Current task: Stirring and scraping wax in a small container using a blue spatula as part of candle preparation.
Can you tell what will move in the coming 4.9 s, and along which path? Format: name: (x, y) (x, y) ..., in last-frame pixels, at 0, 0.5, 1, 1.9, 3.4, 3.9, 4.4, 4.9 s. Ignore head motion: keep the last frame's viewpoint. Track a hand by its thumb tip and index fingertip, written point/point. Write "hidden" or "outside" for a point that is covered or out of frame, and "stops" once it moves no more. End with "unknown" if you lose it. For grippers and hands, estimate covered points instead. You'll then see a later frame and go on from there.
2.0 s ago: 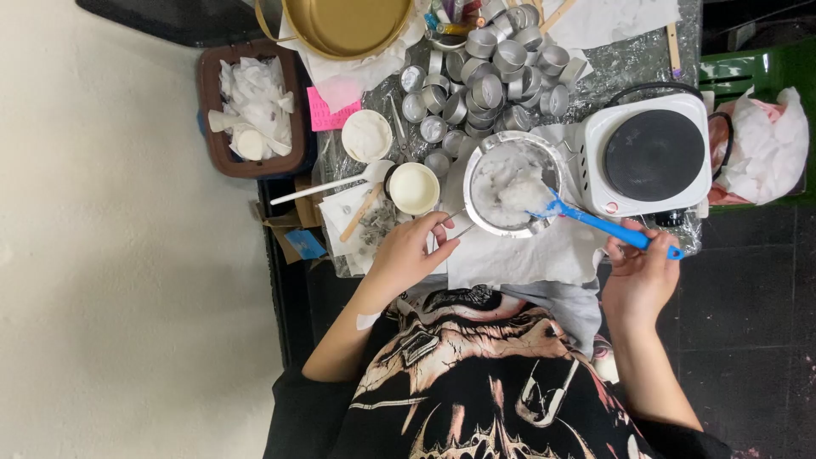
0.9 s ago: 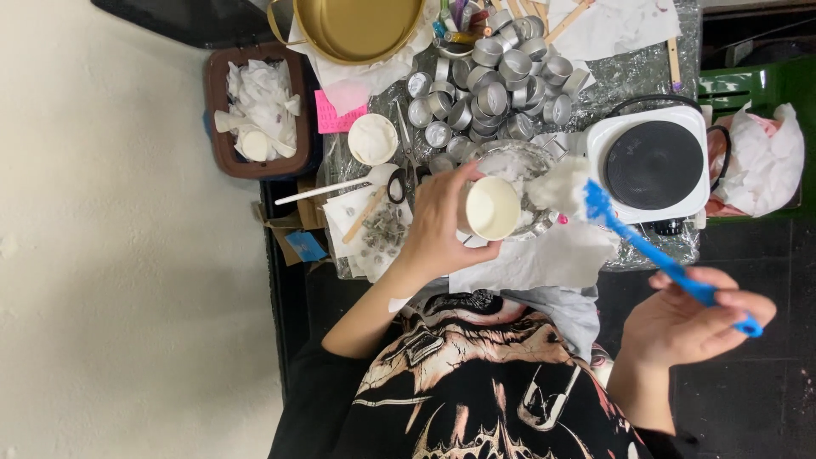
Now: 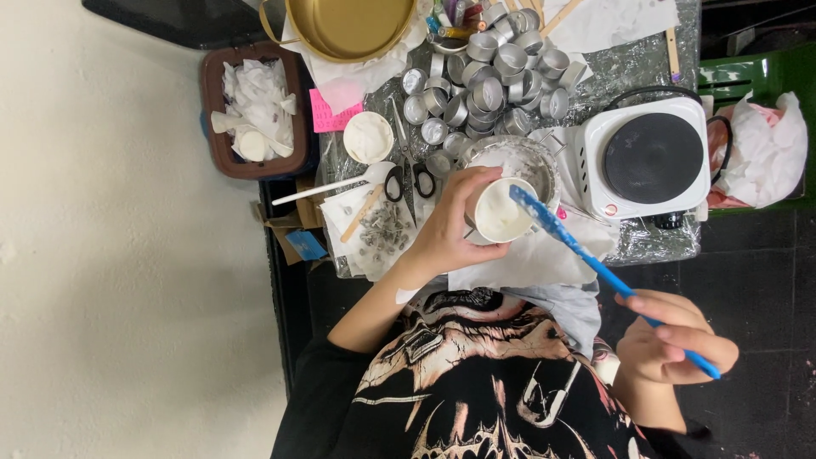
blue spatula: (602, 270) (612, 251) (586, 201) (575, 245) (585, 236) (578, 203) (524, 226) (556, 208)
paper cup: (502, 210) (452, 199) (433, 206) (441, 212) stops
steel melting pot with wire handle: (511, 185) (511, 185) (511, 185) (521, 192) (511, 207) (512, 203) (513, 202) (520, 209)
left hand: (510, 244)/(492, 172) (469, 229)/(432, 171) (445, 232)/(411, 176) (460, 258)/(440, 257) (433, 263)/(419, 249) (439, 270)/(463, 223) stops
right hand: (669, 351)/(668, 325) (691, 324)/(688, 298) (610, 195)/(623, 199) (626, 250)/(610, 254) (579, 284)/(602, 258) (580, 206)/(607, 208) (540, 239)/(544, 241) (604, 208)/(587, 206)

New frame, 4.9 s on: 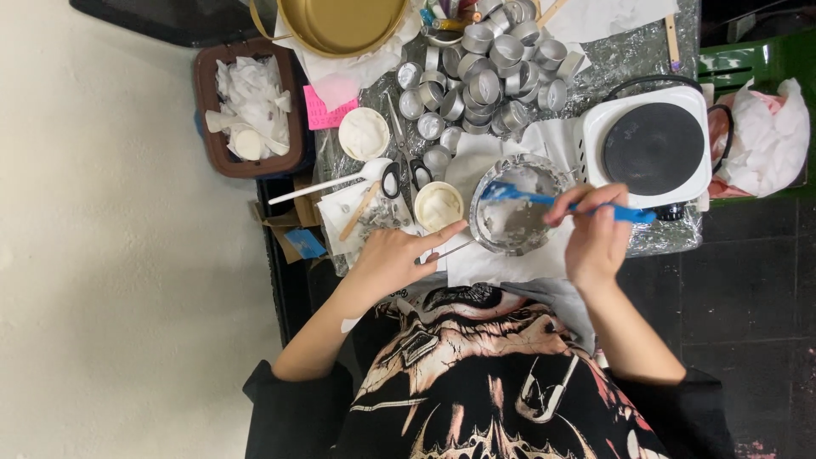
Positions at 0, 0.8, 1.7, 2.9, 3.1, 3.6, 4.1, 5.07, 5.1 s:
blue spatula: (556, 203) (580, 209) (608, 206) (559, 229) (561, 223) (591, 218) (645, 226) (586, 218) (584, 214)
left hand: (435, 262)/(465, 222) (440, 254)/(464, 217) (450, 265)/(462, 221) (465, 286)/(467, 223) (463, 288)/(471, 225) (424, 240)/(421, 198) (444, 227)/(407, 168) (453, 224)/(420, 174) (454, 224)/(421, 175)
right hand: (604, 202)/(587, 201) (570, 230)/(578, 223) (693, 180)/(656, 200) (599, 235)/(592, 234) (614, 224)/(600, 227) (657, 231)/(632, 230) (727, 260)/(688, 255) (609, 241)/(614, 230) (602, 233)/(606, 225)

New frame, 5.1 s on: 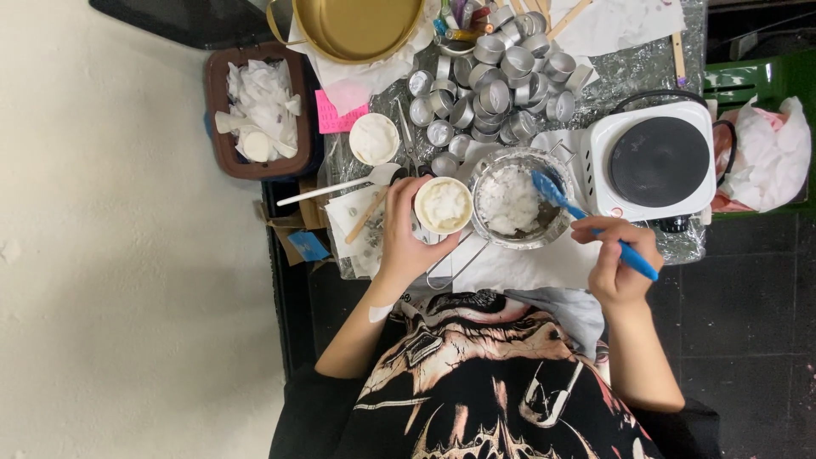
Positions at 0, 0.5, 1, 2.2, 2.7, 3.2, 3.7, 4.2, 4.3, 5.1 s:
blue spatula: (588, 221) (586, 217) (548, 237) (592, 270) (598, 265) (593, 264) (618, 236) (608, 239) (598, 232) (559, 218)
paper cup: (442, 205) (442, 206) (442, 209) (498, 208) (499, 205) (486, 196) (468, 195) (442, 207) (440, 213) (440, 217)
left hand: (458, 228)/(426, 179) (456, 228)/(425, 179) (457, 231)/(426, 183) (505, 241)/(475, 167) (509, 237)/(477, 161) (497, 224)/(463, 159) (484, 222)/(444, 165) (458, 231)/(414, 177) (457, 237)/(415, 182) (458, 241)/(413, 179)
right hand: (606, 240)/(609, 233) (626, 232)/(619, 227) (594, 251)/(582, 249) (658, 350)/(629, 317) (656, 330)/(634, 311) (638, 313)/(627, 315) (684, 285)/(641, 254) (679, 263)/(636, 251) (666, 236)/(624, 236) (617, 207)/(588, 219)

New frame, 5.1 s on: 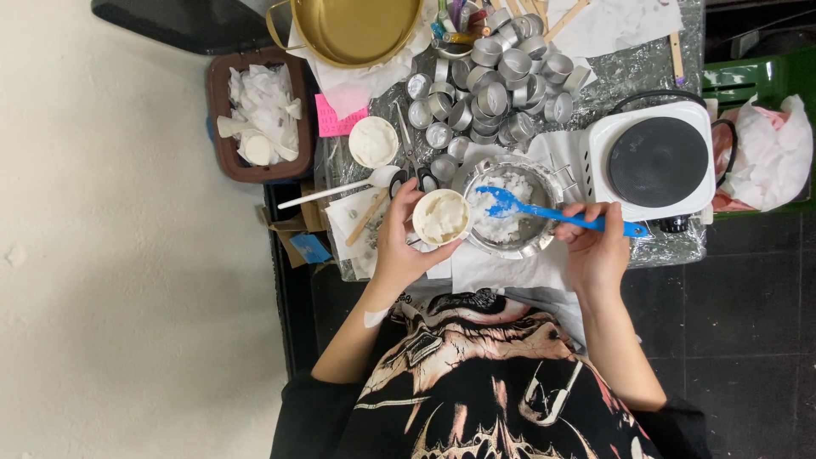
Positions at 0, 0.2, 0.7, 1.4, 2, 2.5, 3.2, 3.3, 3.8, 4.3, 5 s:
blue spatula: (561, 217) (575, 216) (563, 261) (628, 238) (592, 231) (583, 238) (576, 229) (584, 229) (586, 265) (577, 262) (635, 248)
paper cup: (441, 217) (438, 213) (498, 216) (502, 214) (459, 212) (445, 222) (448, 226) (448, 225) (500, 217) (501, 217) (490, 210)
left hand: (459, 240)/(414, 179) (457, 239)/(409, 177) (504, 247)/(469, 170) (498, 243)/(481, 173) (471, 238)/(428, 179) (457, 247)/(413, 190) (459, 252)/(417, 195) (459, 251)/(415, 194) (506, 248)/(473, 174) (509, 250)/(474, 174) (496, 239)/(465, 177)
right hand: (620, 205)/(590, 218) (641, 212)/(610, 223) (647, 306)/(596, 301) (747, 305)/(656, 296) (661, 267)/(610, 250) (671, 229)/(605, 245) (667, 215)/(615, 235) (677, 219)/(625, 240) (682, 328)/(613, 307) (638, 310)/(606, 315) (775, 303)/(686, 306)

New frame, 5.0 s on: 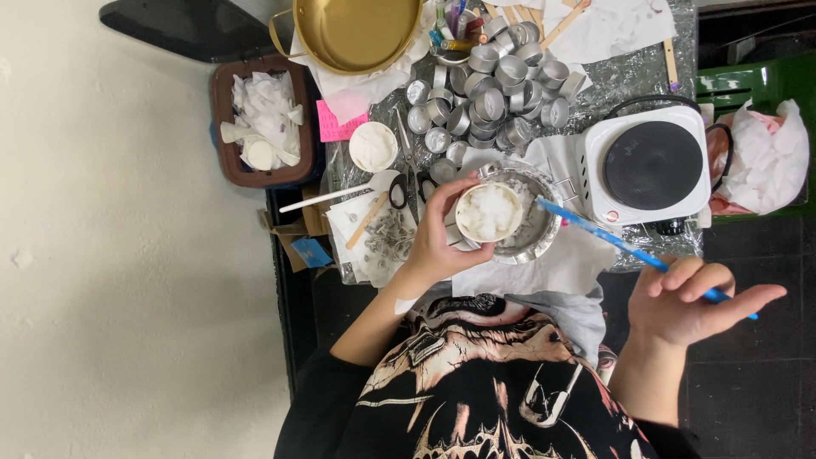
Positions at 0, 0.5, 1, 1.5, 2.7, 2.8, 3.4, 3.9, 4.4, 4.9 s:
blue spatula: (634, 251) (614, 245) (621, 257) (578, 210) (571, 244) (586, 240) (552, 270) (613, 275) (565, 279) (598, 283)
paper cup: (488, 213) (496, 216) (479, 211) (444, 225) (451, 235) (458, 228) (512, 204) (509, 203) (511, 206) (508, 212)
left hand: (495, 242)/(463, 181) (499, 245)/(479, 189) (487, 239)/(459, 184) (453, 246)/(418, 198) (460, 260)/(424, 209) (466, 255)/(430, 203) (518, 235)/(482, 166) (511, 238)/(483, 168) (511, 244)/(483, 162) (504, 245)/(482, 163)
right hand: (773, 304)/(685, 308) (728, 296)/(649, 293) (712, 297)/(647, 286) (587, 193)/(580, 222) (650, 247)/(607, 260) (674, 251)/(626, 272) (583, 357)/(562, 326) (728, 362)/(640, 337) (599, 330)/(590, 330) (648, 331)/(643, 322)

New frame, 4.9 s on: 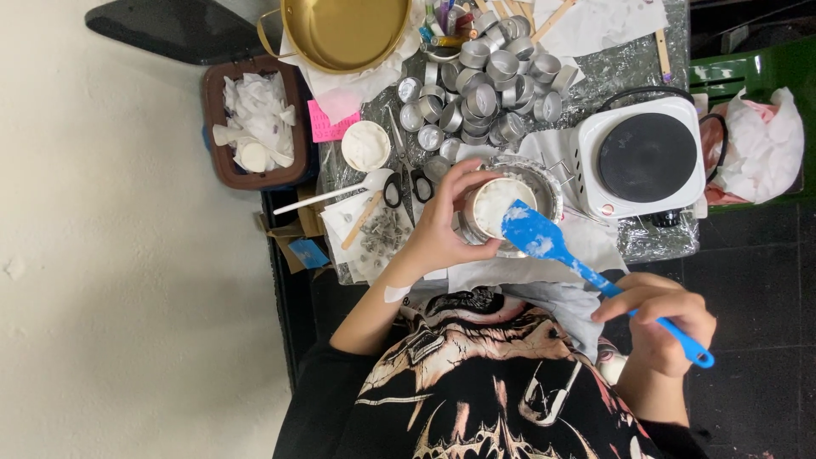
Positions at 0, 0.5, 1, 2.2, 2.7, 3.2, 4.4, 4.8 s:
blue spatula: (594, 278) (592, 288) (607, 247) (549, 232) (594, 220) (578, 266) (632, 250) (595, 274)
paper cup: (502, 209) (501, 222) (448, 199) (438, 218) (462, 212) (503, 189) (497, 200) (504, 206)
left hand: (500, 242)/(474, 160) (489, 257)/(484, 164) (448, 233)/(419, 158) (440, 245)/(401, 182) (467, 241)/(430, 174) (509, 225)/(475, 151) (498, 235)/(468, 157) (501, 244)/(474, 157)
right hand: (645, 325)/(640, 316) (648, 327)/(645, 324) (691, 291)/(634, 258) (599, 227)/(576, 243) (663, 229)/(635, 241) (640, 363)/(595, 325) (767, 344)/(678, 310) (750, 330)/(645, 315)

